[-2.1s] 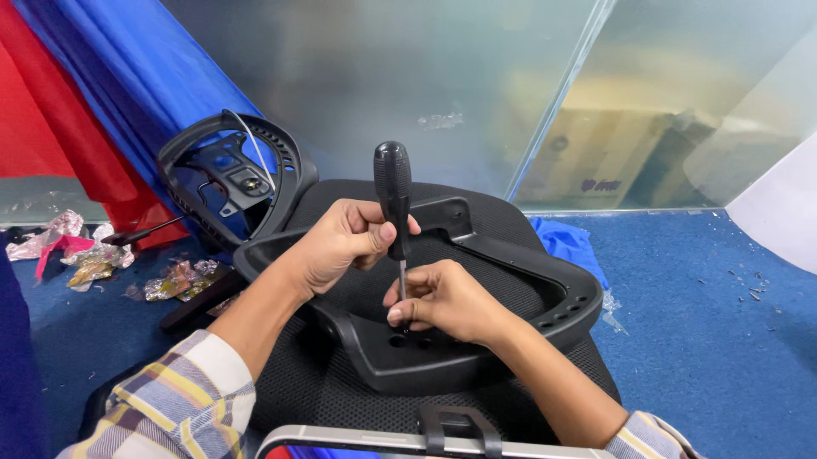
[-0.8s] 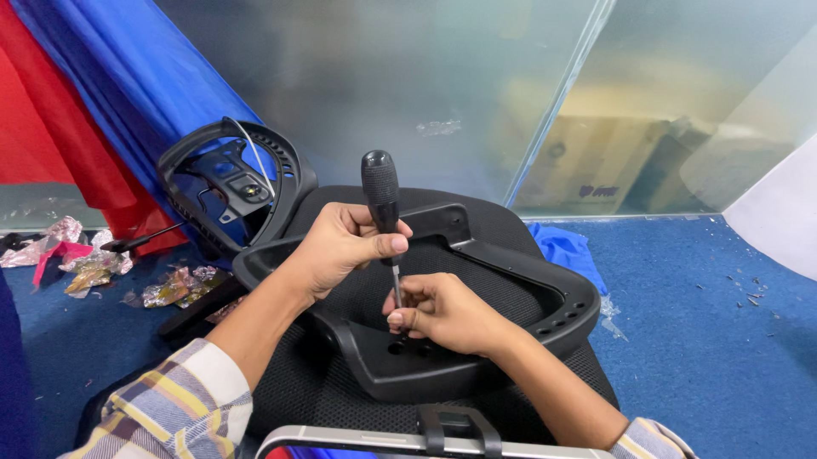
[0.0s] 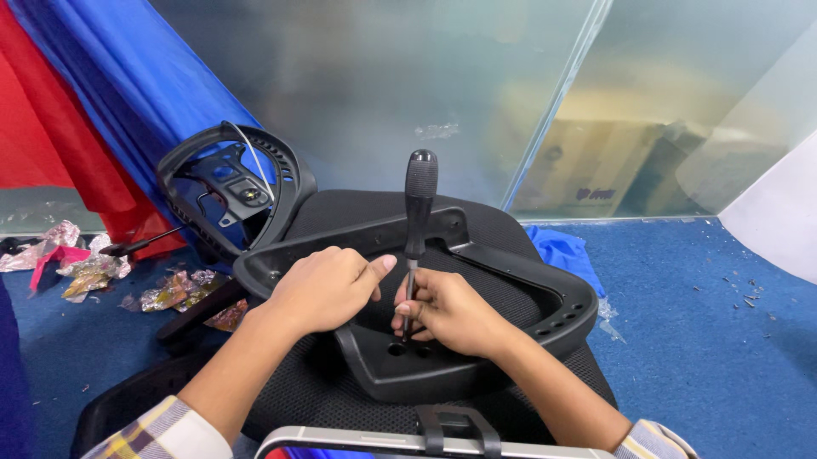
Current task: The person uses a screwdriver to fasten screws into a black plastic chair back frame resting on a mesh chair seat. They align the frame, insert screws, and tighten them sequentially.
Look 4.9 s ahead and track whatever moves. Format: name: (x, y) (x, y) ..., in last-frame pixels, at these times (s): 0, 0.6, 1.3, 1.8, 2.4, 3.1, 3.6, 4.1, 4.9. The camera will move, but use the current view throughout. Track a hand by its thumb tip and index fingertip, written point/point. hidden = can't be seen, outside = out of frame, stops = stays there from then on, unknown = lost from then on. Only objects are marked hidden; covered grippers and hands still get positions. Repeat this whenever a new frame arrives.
black-handled screwdriver: (416, 235) (443, 229) (421, 233) (426, 235) (440, 250) (478, 238) (472, 237) (440, 239) (404, 256)
black plastic chair frame with holes: (434, 354) (432, 352) (419, 348) (417, 341) (427, 346) (409, 343) (409, 350) stops
left hand: (394, 265)/(368, 299) (385, 277)/(332, 304) (319, 233)/(299, 269) (311, 270)/(273, 270) (325, 236)/(296, 259) (381, 239)/(378, 244) (377, 260)/(398, 273) (354, 233)/(407, 275) (349, 220)/(414, 276)
right hand: (404, 306)/(401, 305) (430, 296)/(434, 295) (418, 289)/(423, 297) (434, 289)/(438, 298) (450, 301)/(452, 311) (446, 280)/(450, 289) (432, 292)/(436, 290) (445, 291)/(441, 291) (403, 300)/(405, 304)

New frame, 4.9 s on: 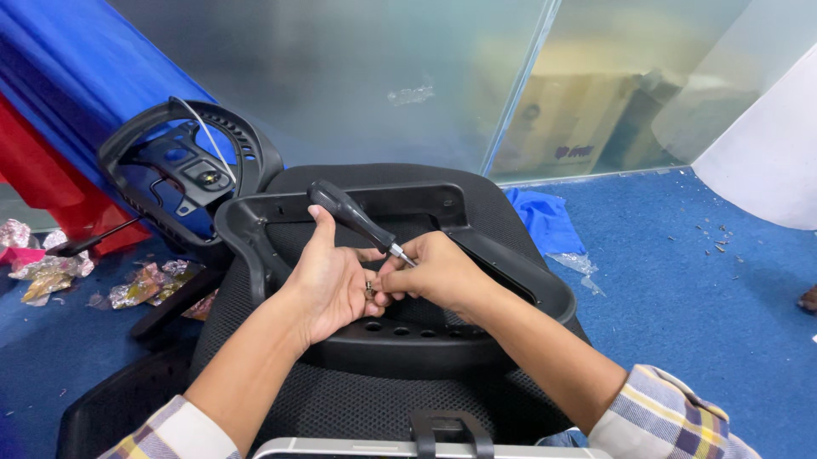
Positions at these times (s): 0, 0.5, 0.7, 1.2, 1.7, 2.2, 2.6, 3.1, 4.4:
black-handled screwdriver: (377, 235) (375, 237) (379, 230) (403, 217) (399, 212) (402, 210) (420, 204) (390, 238) (344, 270)
black plastic chair frame with holes: (391, 338) (391, 338) (391, 338) (391, 338) (391, 338) (391, 338) (395, 337) (382, 330) (353, 333)
left hand: (312, 200)/(390, 254) (312, 202)/(394, 259) (312, 201)/(394, 257) (389, 247)/(387, 260) (384, 251)/(377, 264) (385, 255)/(358, 273) (425, 320)/(391, 333) (358, 313)/(356, 320) (229, 247)/(196, 242)
right hand: (379, 282)/(382, 286) (375, 283)/(382, 281) (372, 265)/(373, 273) (394, 241)/(402, 260) (391, 248)/(389, 256) (395, 256)/(393, 261) (412, 246)/(411, 251) (398, 275)/(395, 281) (351, 316)/(356, 318)

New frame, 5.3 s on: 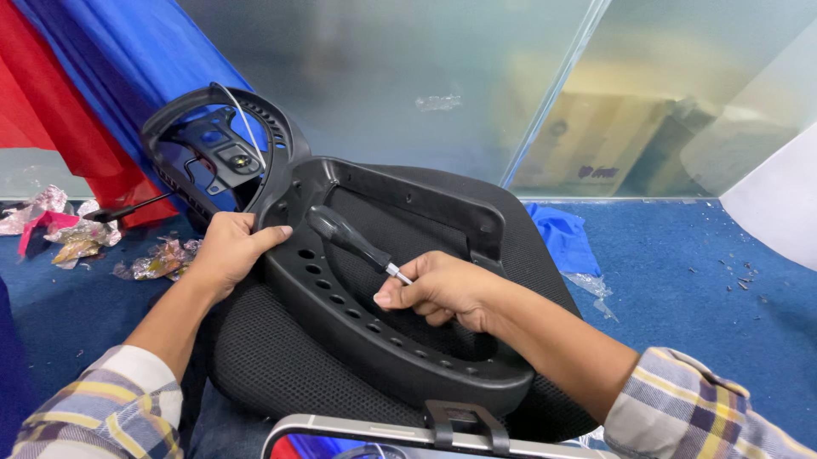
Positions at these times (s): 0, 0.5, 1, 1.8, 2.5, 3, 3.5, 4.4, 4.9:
black-handled screwdriver: (378, 258) (376, 267) (381, 262) (395, 275) (390, 272) (423, 202) (417, 214) (418, 216) (411, 218)
black plastic chair frame with holes: (370, 328) (375, 329) (378, 327) (380, 339) stops
left hand: (287, 231)/(288, 239) (291, 226)/(289, 231) (325, 248)/(317, 256) (380, 328)/(377, 325) (377, 324)/(379, 323) (372, 325)/(380, 325) (371, 325)/(373, 328) (366, 324)/(363, 330) (364, 322)/(369, 327)
right hand: (382, 298)/(387, 302) (379, 317)/(389, 315) (389, 312)/(391, 315) (387, 323)/(412, 298) (394, 324)/(408, 301) (420, 226)/(409, 240) (397, 251)/(393, 263) (392, 261)/(389, 265) (387, 268)/(382, 264)

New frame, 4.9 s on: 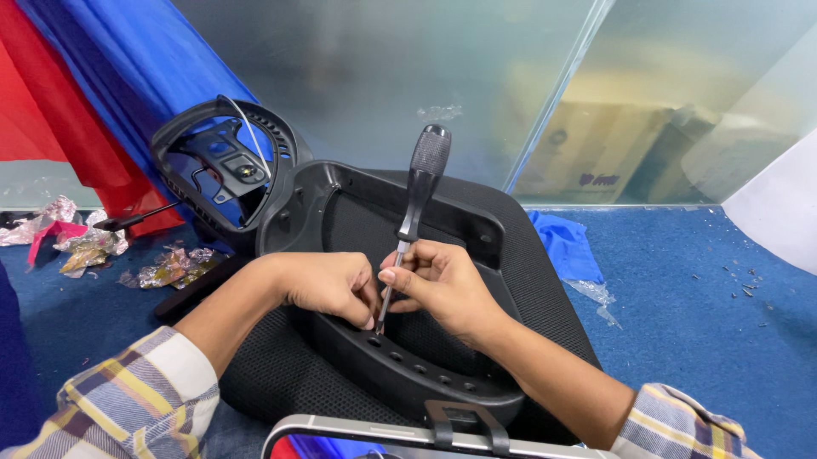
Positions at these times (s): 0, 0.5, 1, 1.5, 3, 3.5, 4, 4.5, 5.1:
black-handled screwdriver: (410, 224) (402, 222) (395, 218) stops
left hand: (364, 327)/(370, 332) (363, 322)/(364, 320) (364, 317)/(356, 315) (358, 312)/(361, 309) (359, 310)/(365, 309) (360, 313)/(365, 313) (360, 314)/(369, 314) (362, 316)/(368, 312) (367, 314)/(361, 312)
right hand: (387, 274)/(382, 270) (382, 275)/(374, 272) (376, 268)/(368, 263) (383, 268)/(382, 242) (379, 259)/(369, 248) (383, 266)/(369, 243) (376, 263)/(369, 254) stops

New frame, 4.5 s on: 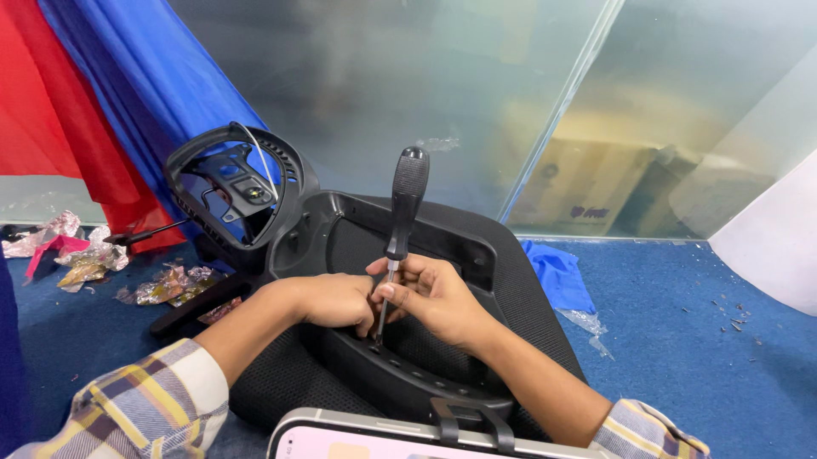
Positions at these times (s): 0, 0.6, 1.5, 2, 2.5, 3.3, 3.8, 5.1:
right hand: (381, 289)/(370, 272) (384, 289)/(371, 273) (387, 292)/(377, 288) (388, 298)/(386, 291) (379, 306)/(395, 300) (376, 310)/(393, 305) (383, 296)/(384, 273) (386, 289)/(375, 258)

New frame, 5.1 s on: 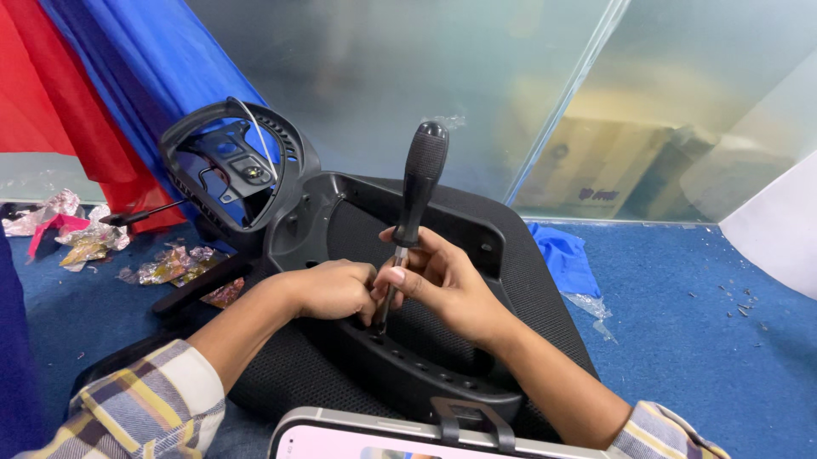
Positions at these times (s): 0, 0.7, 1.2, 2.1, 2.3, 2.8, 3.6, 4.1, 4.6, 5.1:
black-handled screwdriver: (408, 227) (415, 232) (410, 233) (417, 239) (409, 230) (416, 236) stops
right hand: (394, 273)/(382, 241) (400, 274)/(405, 251) (386, 290)/(390, 285) (390, 296)/(387, 281) (396, 286)/(386, 280) (399, 291)/(391, 284) (396, 291)/(390, 283) (401, 295)/(392, 285) (401, 295)/(394, 287) (393, 297)/(389, 288)

